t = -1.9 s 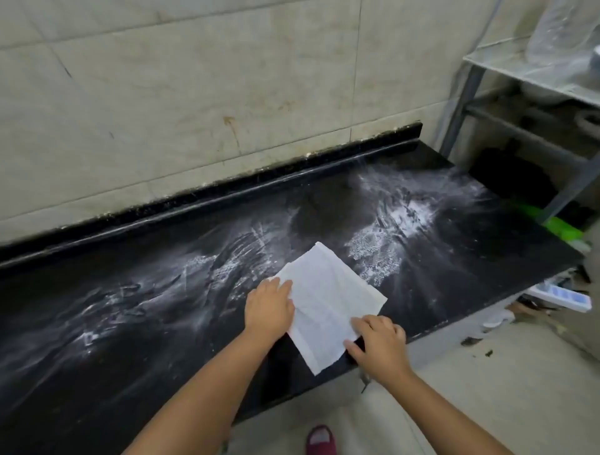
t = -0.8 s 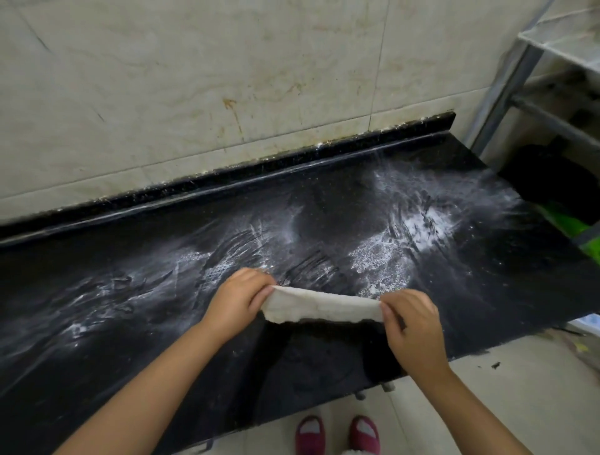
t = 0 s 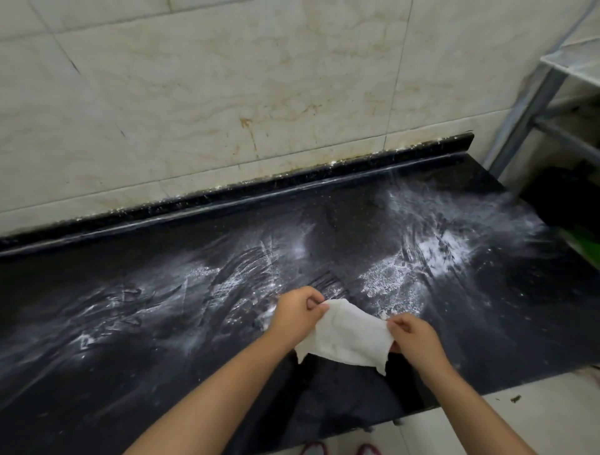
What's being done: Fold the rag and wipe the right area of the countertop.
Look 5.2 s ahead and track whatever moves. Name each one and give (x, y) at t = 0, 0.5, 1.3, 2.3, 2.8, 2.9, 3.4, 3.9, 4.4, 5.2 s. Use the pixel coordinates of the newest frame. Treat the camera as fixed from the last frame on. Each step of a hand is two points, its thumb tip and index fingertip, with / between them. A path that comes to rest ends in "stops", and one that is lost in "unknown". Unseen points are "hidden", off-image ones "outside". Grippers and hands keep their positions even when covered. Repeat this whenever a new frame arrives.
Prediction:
white rag: (347, 336) (369, 336) (377, 342) (426, 365) (407, 344) (441, 370) (483, 293) (560, 277) (598, 286) (542, 249)
left hand: (323, 300)/(322, 298) (332, 322)/(332, 316) (336, 335)/(343, 332) (341, 329)/(342, 331) (354, 342)/(348, 334) (354, 341)/(348, 331) (389, 307)/(377, 309) (469, 326)/(443, 335) (468, 330)/(441, 329) (472, 336)/(442, 325)
right hand: (390, 326)/(383, 330) (427, 335)/(423, 333) (406, 341)/(404, 341) (411, 359)/(419, 379) (381, 333)/(396, 326) (416, 358)/(427, 360) (462, 282)/(473, 271) (538, 271)/(548, 251) (585, 281)/(591, 263) (522, 246)/(534, 227)

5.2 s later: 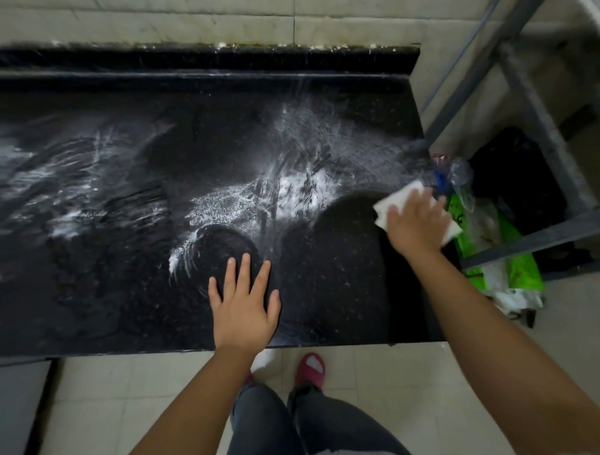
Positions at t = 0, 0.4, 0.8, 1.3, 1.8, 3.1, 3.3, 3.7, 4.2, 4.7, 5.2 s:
white rag: (415, 215) (351, 293) (397, 206) (414, 268) (331, 244) (397, 138) (349, 142) (417, 190) (332, 149) (393, 116) (339, 156)
left hand: (275, 291)/(265, 272) (266, 278)/(256, 249) (253, 262)/(241, 233) (250, 263)/(242, 235) (258, 268)/(245, 259) (328, 273)/(303, 258) (328, 272)/(303, 256) (329, 271)/(307, 263) (339, 247)/(331, 226) (343, 239)/(329, 224) (341, 238)/(327, 224)
right hand: (393, 207)/(420, 188) (325, 296)/(332, 272) (371, 197)/(396, 179) (385, 263)/(402, 250) (311, 255)/(309, 228) (381, 136)/(392, 116) (329, 146)/(335, 122) (402, 197)/(398, 169) (314, 151)/(314, 126) (376, 118)/(384, 98) (322, 162)/(316, 137)

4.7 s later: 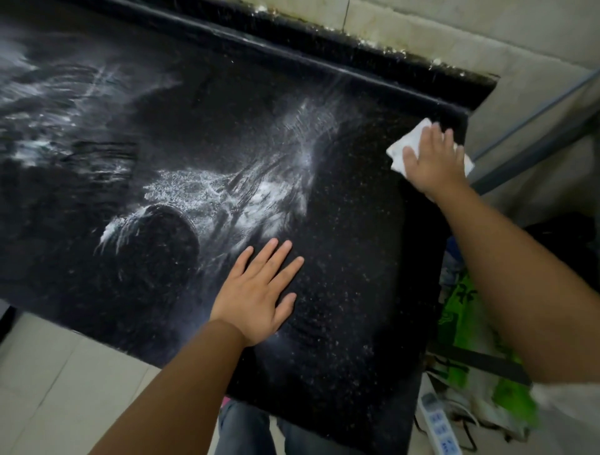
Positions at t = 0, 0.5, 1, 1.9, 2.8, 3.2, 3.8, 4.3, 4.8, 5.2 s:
white rag: (428, 155) (342, 180) (413, 131) (400, 173) (223, 289) (352, 312) (280, 301) (163, 286) (231, 252) (288, 320)
left hand: (295, 280)/(294, 254) (292, 278)/(292, 253) (294, 280)/(293, 255) (290, 286)/(294, 250) (112, 239)/(113, 214) (118, 233)/(124, 199) (104, 234)/(124, 198) (105, 229)/(125, 197) (115, 227)/(122, 194) (85, 230)/(89, 195)
right hand: (406, 150)/(427, 129) (317, 180)/(324, 148) (393, 118)/(420, 106) (375, 170)/(396, 145) (185, 288)/(224, 267) (327, 287)/(372, 277) (247, 284)/(284, 277) (128, 285)/(160, 256) (189, 246)/(243, 221) (252, 306)/(301, 278)

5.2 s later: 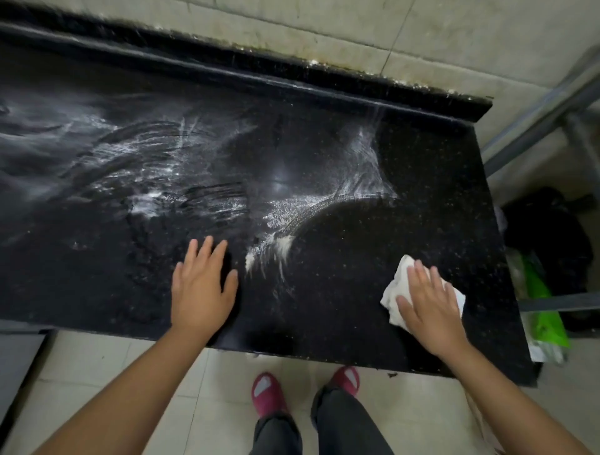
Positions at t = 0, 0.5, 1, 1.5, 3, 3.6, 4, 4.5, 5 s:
white rag: (421, 296) (287, 323) (257, 260) (301, 249) (313, 286) (463, 283) (417, 330) (433, 214) (432, 292)
left hand: (231, 268)/(219, 238) (199, 287)/(190, 262) (197, 292)/(193, 269) (203, 294)/(197, 277) (202, 293)/(192, 268) (299, 289)/(289, 277) (301, 265)/(294, 245) (326, 256)/(299, 232) (305, 256)/(286, 240)
right hand: (396, 292)/(405, 265) (262, 325)/(266, 305) (225, 263)/(233, 230) (275, 258)/(287, 217) (287, 295)/(298, 263) (440, 272)/(458, 253) (400, 325)/(399, 306) (412, 210)/(426, 188) (414, 292)/(403, 274)

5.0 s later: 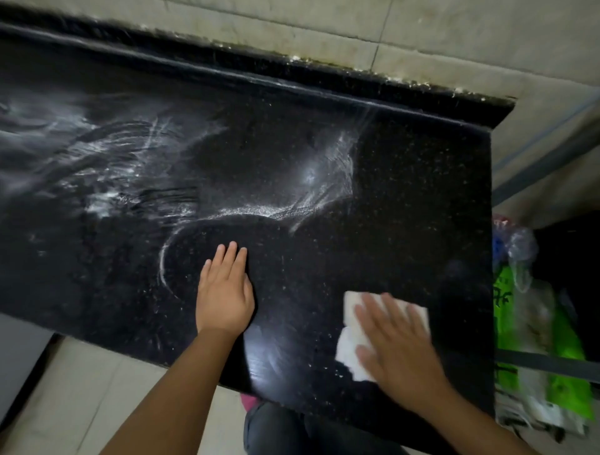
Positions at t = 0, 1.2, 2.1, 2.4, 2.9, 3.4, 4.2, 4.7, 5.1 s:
white rag: (382, 335) (324, 309) (304, 304) (435, 365) (324, 326) (434, 301) (431, 372) (358, 367) (530, 393)
left hand: (244, 272)/(238, 250) (257, 273)/(241, 242) (249, 266)/(244, 241) (250, 267)/(245, 243) (248, 268)/(243, 240) (248, 268)/(242, 242) (242, 268)/(240, 241) (246, 270)/(242, 241) (301, 307)/(298, 270)
right hand: (357, 332)/(360, 307) (300, 320)/(307, 288) (281, 314)/(285, 287) (413, 352)/(414, 335) (301, 343)/(303, 309) (407, 298)/(422, 266) (403, 369)/(396, 337) (339, 359)/(339, 344) (540, 388)/(554, 373)

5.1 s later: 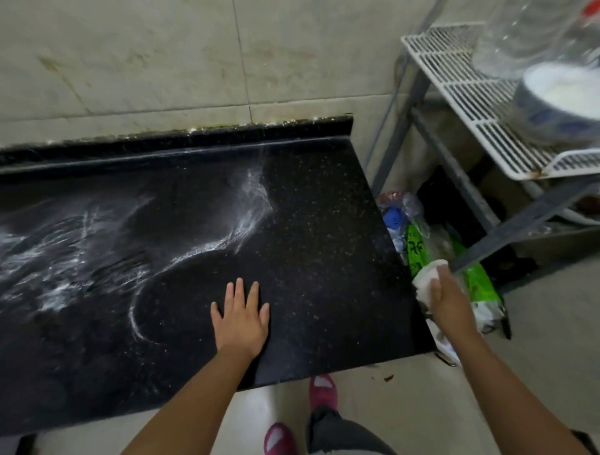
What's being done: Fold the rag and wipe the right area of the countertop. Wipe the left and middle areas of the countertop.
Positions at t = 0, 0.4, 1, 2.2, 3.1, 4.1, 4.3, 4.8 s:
white rag: (431, 284) (333, 298) (399, 295) (389, 293) (309, 281) (281, 185) (236, 225) (285, 189)
left hand: (263, 299)/(252, 275) (263, 299)/(249, 271) (261, 301)/(249, 272) (233, 286)/(219, 269) (219, 288)/(201, 277) (209, 283)/(191, 277) (206, 284)/(190, 277) (205, 278)/(189, 266)
right hand: (431, 276)/(439, 265) (321, 311)/(318, 315) (381, 291)/(382, 296) (368, 293)/(370, 285) (298, 286)/(297, 286) (267, 193)/(268, 180) (224, 237)/(216, 220) (271, 198)/(270, 183)

